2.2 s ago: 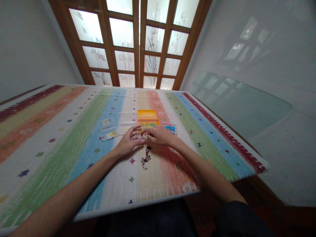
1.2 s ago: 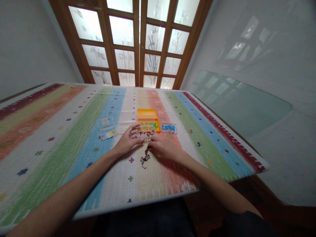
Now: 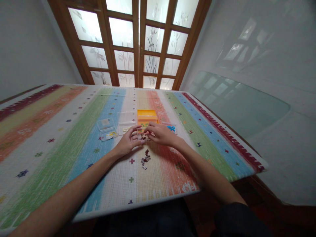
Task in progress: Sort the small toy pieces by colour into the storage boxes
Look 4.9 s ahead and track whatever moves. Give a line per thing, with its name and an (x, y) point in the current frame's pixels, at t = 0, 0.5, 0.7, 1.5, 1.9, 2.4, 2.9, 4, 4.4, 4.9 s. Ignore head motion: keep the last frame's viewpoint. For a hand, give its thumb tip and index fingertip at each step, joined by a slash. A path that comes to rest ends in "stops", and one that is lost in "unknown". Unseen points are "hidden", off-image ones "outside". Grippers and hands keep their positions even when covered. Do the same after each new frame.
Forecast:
small dark red toy pieces: (147, 152) (147, 152) (146, 153) (148, 153) (151, 138) (149, 133) (149, 132) (148, 133) hidden hidden
right hand: (148, 135)/(145, 135) (151, 154)/(144, 155) (152, 154)/(145, 157) (153, 153)/(147, 155) (154, 140)/(150, 140) (151, 135)/(148, 136) stops

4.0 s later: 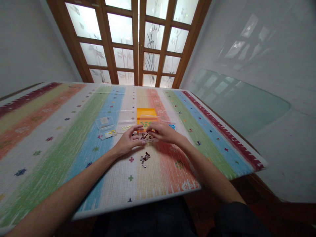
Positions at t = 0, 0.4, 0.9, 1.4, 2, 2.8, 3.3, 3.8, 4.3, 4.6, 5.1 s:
small dark red toy pieces: (147, 154) (147, 154) (147, 154) (147, 154) (147, 155) (150, 154) (148, 152) (156, 129) (153, 130) stops
right hand: (149, 133)/(147, 135) (149, 131)/(145, 132) (150, 132)/(146, 133) (154, 131)/(149, 132) (151, 159)/(146, 157) (151, 154)/(150, 154) (151, 154)/(149, 155) (158, 137)/(154, 136) (156, 134)/(153, 135) stops

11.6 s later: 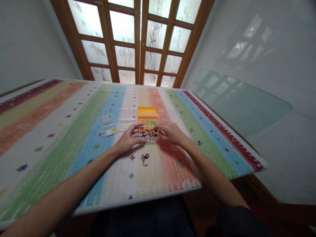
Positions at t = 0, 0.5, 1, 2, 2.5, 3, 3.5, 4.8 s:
small dark red toy piece: (147, 155) (147, 155) (147, 155) (146, 155) (143, 154) (143, 155) (147, 129) (144, 131)
right hand: (159, 132)/(154, 132) (160, 133)/(155, 132) (151, 159)/(146, 157) (146, 156)/(145, 157) (146, 156)/(142, 157) (145, 156)/(144, 157) (149, 132)/(147, 133) (146, 133)/(141, 134)

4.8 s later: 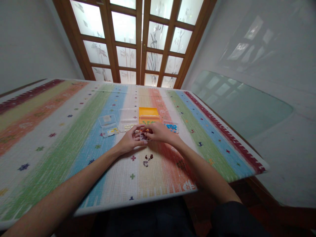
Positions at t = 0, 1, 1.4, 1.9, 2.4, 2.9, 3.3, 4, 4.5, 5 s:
small dark red toy piece: (152, 156) (151, 156) (154, 155) (148, 135) (147, 132) (146, 133) (147, 131) hidden hidden hidden
right hand: (148, 134)/(142, 134) (155, 157)/(149, 159) (157, 156)/(153, 158) (151, 139)/(149, 140) (150, 134)/(145, 135) (150, 135)/(145, 136) (149, 133)/(145, 134) (152, 136)/(146, 137) (150, 135)/(147, 137) (150, 133)/(147, 135)

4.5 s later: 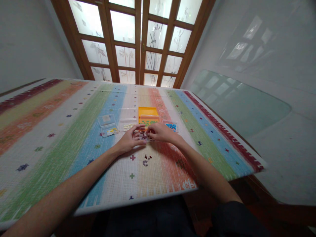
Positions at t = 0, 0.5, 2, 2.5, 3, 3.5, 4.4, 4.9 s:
small dark red toy piece: (150, 157) (150, 157) (150, 157) (150, 157) (150, 157) (150, 157) (149, 155) (156, 149)
right hand: (150, 134)/(147, 137) (150, 133)/(147, 134) (150, 136)/(148, 137) (154, 135)/(151, 136) (154, 133)/(152, 134) (158, 138)/(154, 140) (149, 157)/(149, 158) (158, 150)/(156, 153)

